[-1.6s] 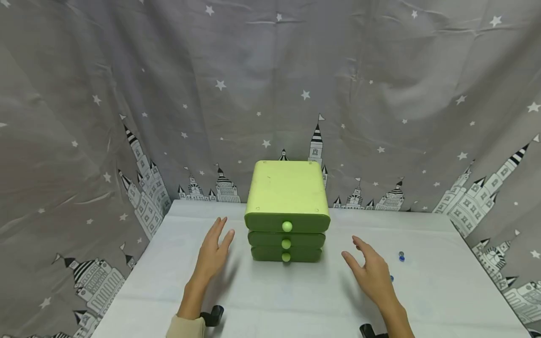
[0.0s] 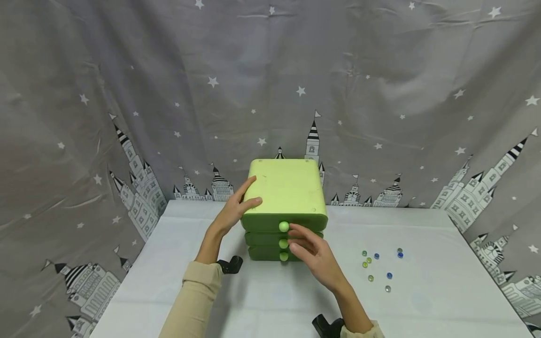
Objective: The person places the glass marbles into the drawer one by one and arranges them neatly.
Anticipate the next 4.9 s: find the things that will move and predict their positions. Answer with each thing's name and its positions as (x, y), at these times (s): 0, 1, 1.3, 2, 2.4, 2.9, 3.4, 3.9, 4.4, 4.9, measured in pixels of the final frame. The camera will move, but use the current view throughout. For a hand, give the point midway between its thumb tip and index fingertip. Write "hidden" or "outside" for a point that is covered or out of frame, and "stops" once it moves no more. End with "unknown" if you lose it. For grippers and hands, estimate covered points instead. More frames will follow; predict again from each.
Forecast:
green drawer with round knob: (284, 223) (284, 223) (284, 223) (284, 224) (282, 230) (282, 242) stops
right hand: (280, 234) (273, 229) (273, 228) (274, 229) (273, 237) (273, 256) (274, 264) (274, 267) (282, 273) (314, 284)

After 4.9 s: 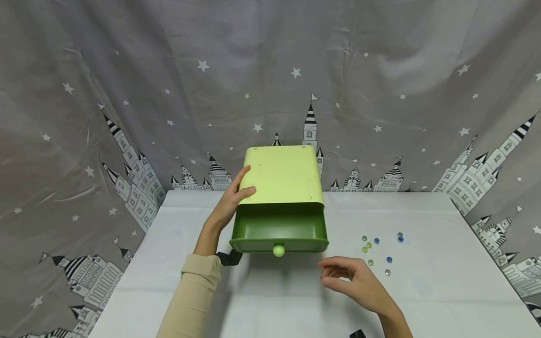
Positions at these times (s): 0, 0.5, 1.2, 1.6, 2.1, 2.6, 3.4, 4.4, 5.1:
blue glass marble: (389, 259) (389, 259) (389, 259) (389, 259) (389, 259) (388, 258) (388, 259) (386, 259) (380, 248)
right hand: (311, 272) (342, 266) (369, 257) (376, 256) (378, 254) (378, 258) (378, 260) (379, 259) (372, 248)

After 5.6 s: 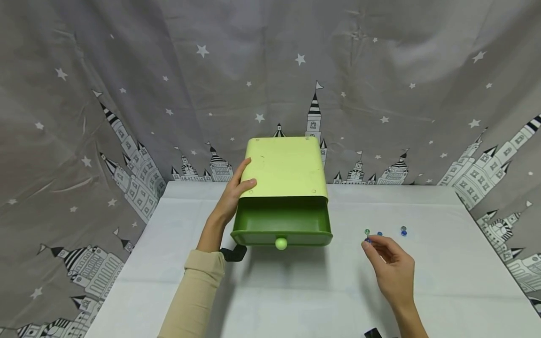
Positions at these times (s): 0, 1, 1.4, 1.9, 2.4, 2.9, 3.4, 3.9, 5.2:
blue glass marble: (367, 240) (319, 229) (313, 216) (302, 211) hidden hidden hidden hidden hidden
right hand: (354, 241) (306, 231) (299, 219) (288, 212) (289, 210) (291, 213) (292, 216) (303, 221) (340, 228)

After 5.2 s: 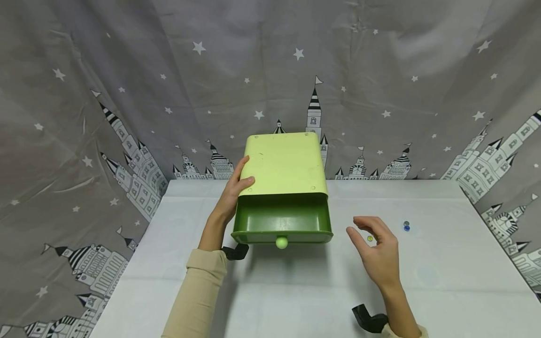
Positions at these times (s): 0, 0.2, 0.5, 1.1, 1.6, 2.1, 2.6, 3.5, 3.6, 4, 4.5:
right hand: (340, 225) (345, 227) (355, 230) (365, 238) (365, 242) (366, 245) (366, 248) stops

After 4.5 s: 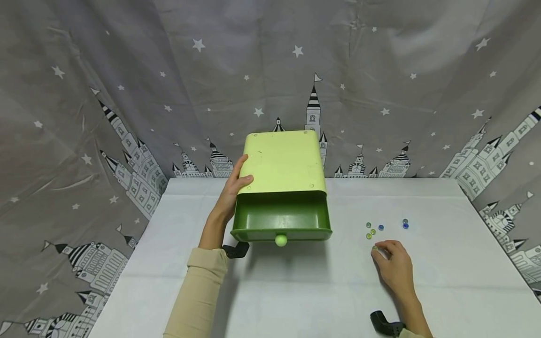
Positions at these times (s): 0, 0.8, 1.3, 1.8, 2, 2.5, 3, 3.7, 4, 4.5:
pale green glass marble: (375, 247) (376, 246) (376, 246) (374, 243) (375, 243) (375, 240) (372, 239) (348, 231) (341, 227) (321, 221)
right hand: (365, 248) (365, 247) (365, 246) (364, 243) (364, 243) (365, 241) (360, 239) (335, 234) (328, 229) (307, 222)

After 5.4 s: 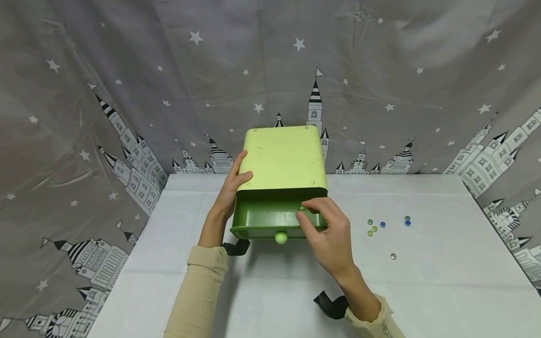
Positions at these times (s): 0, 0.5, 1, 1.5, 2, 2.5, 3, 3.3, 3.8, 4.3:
pale green glass marble: (302, 208) (301, 209) (297, 205) (293, 201) hidden hidden hidden hidden hidden hidden

